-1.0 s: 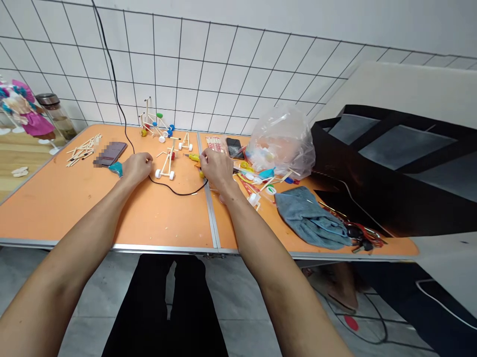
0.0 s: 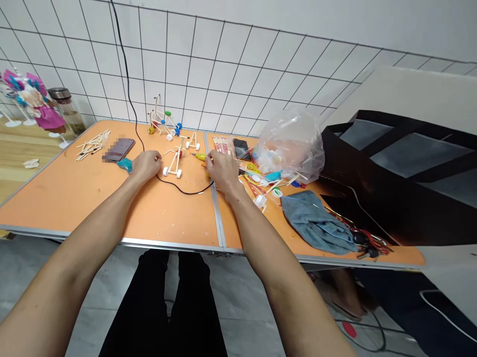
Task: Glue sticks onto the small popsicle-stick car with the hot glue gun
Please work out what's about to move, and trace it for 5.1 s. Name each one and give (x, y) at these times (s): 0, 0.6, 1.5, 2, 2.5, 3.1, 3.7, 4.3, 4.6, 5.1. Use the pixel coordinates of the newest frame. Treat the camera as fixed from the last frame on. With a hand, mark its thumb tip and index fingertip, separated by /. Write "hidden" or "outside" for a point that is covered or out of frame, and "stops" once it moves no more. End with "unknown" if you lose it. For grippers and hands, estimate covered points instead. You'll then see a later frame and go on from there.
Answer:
right hand: (209, 157)/(207, 158) (213, 156)/(212, 158) (209, 156)/(207, 157) (205, 157)/(203, 158) (205, 158)/(203, 159) (213, 155)/(210, 158) (216, 156)/(212, 158) (207, 195)/(202, 194) (206, 193)/(202, 196) (206, 188)/(201, 193)

